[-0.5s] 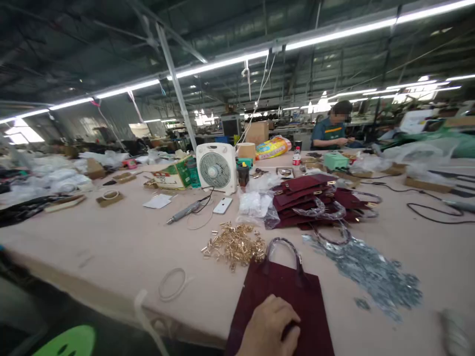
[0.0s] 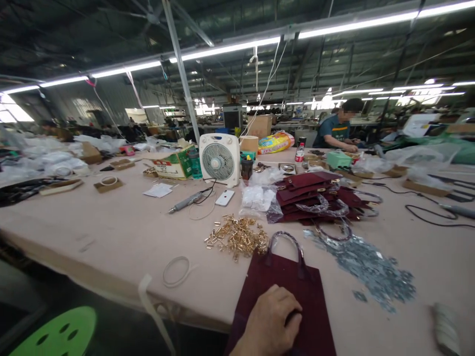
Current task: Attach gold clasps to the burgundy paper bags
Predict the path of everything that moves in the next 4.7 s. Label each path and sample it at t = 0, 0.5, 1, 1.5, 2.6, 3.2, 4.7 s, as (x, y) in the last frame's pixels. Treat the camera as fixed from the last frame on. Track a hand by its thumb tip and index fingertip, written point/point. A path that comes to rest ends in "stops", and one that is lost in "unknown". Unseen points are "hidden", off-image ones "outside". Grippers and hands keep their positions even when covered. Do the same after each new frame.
thin roll of white tape: (177, 271) (177, 271) (177, 271) (175, 273) (222, 274) (216, 274) (193, 257)
left hand: (300, 320)/(305, 315) (257, 285)/(264, 284) (254, 289)/(260, 290) (196, 272)/(194, 261) (230, 288)/(234, 283) (232, 282)/(240, 277) (208, 262)/(217, 246)

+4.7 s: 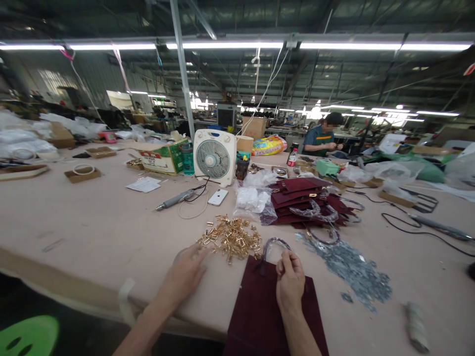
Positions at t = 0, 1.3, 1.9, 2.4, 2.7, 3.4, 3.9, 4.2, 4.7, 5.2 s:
thin roll of white tape: (187, 259) (179, 274) stops
left hand: (203, 264)/(212, 247) (260, 250)/(258, 253) (265, 258)/(267, 259) (266, 258)/(268, 254) (267, 259)/(267, 259) (265, 258)/(265, 259) (261, 257)/(264, 258) (261, 257)/(264, 259) (261, 258)/(260, 253) (260, 257)/(260, 256)
right hand: (285, 251)/(284, 254) (288, 252)/(287, 254) (279, 251)/(278, 252) (276, 254)/(273, 250) (273, 255)/(272, 252) (271, 255)/(270, 252) (268, 256)/(266, 253) (268, 258)/(265, 252) (265, 257)/(262, 250) (267, 256)/(261, 252)

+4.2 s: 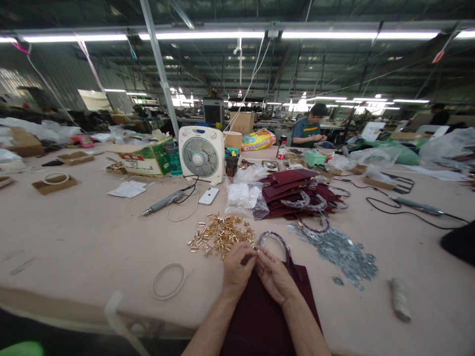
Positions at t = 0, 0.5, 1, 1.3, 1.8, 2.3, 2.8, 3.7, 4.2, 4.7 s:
left hand: (254, 254)/(257, 255) (254, 254)/(253, 250) (253, 253)/(253, 252) (255, 254)/(255, 253) (261, 258)/(257, 244) (257, 254)/(260, 243) (256, 255)/(261, 243) (255, 252)/(258, 249) (260, 258)/(262, 250) (261, 260)/(265, 253)
right hand: (260, 254)/(258, 248) (257, 253)/(254, 246) (259, 251)/(254, 248) (261, 251)/(255, 251) (268, 249)/(263, 253) (258, 253)/(256, 248) (261, 253)/(258, 251) (262, 256)/(258, 256) (265, 253)/(260, 255) (266, 251)/(263, 260)

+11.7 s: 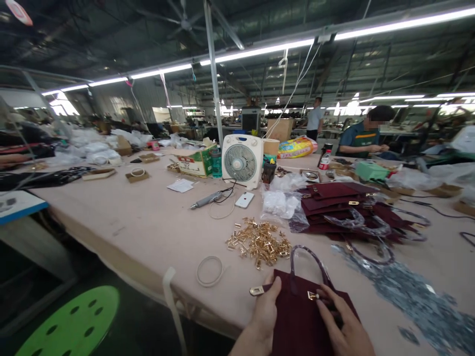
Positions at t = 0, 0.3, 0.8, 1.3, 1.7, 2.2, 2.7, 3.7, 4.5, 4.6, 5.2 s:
burgundy bag with handle: (308, 318) (311, 322) (318, 326) (325, 348) (322, 339) (336, 337) (340, 342) (339, 342) (318, 326) (320, 324) (316, 320)
small gold clasp: hidden hidden hidden (278, 251) (295, 246) (305, 281) (305, 289) (299, 285) (287, 284) stops
left hand: (282, 276)/(284, 272) (285, 279)/(288, 272) (282, 276)/(284, 268) (283, 276)/(285, 269) (283, 273)/(288, 269) (285, 274)/(285, 267) (286, 275)/(290, 271) (288, 277)/(294, 278) (282, 275)/(290, 276) (280, 276)/(294, 279) (279, 279)/(288, 273)
right hand: (321, 302)/(320, 286) (304, 271)/(301, 262) (270, 264)/(273, 262) (278, 254)/(277, 256) (293, 244)/(294, 239) (310, 286)/(308, 279) (306, 297)/(306, 288) (298, 290)/(298, 286) (299, 281)/(297, 272) (282, 271)/(279, 265) (263, 268)/(262, 264)

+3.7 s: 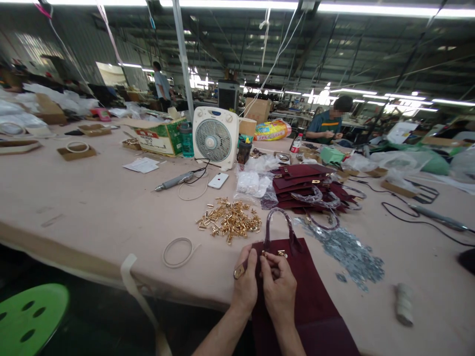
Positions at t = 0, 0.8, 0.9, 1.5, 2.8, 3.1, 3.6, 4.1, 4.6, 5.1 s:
burgundy bag with handle: (293, 295) (278, 286) (280, 284) (277, 281) (274, 295) (274, 296) (278, 297) stops
small gold clasp: (264, 255) (254, 256) (254, 256) (254, 256) (254, 256) (254, 256) hidden hidden hidden hidden
small gold clasp: hidden hidden hidden (231, 237) (304, 250) (309, 256) (312, 259) (307, 255) (302, 251) (300, 254)
left hand: (255, 249)/(261, 250) (250, 249)/(257, 249) (248, 250)/(260, 250) (247, 252)/(256, 246) (246, 242)/(250, 239) (245, 239)/(251, 226) (292, 250)/(295, 252) (314, 235)/(311, 240) (293, 266)/(281, 248) (298, 268)/(281, 247)
right hand: (264, 259)/(264, 256) (265, 252)/(263, 244) (250, 245)/(248, 240) (233, 244)/(232, 241) (308, 249)/(303, 249) (313, 256)/(309, 252) (316, 259)/(313, 254) (293, 260)/(288, 258) (302, 254)/(299, 251) (301, 257)/(299, 253)

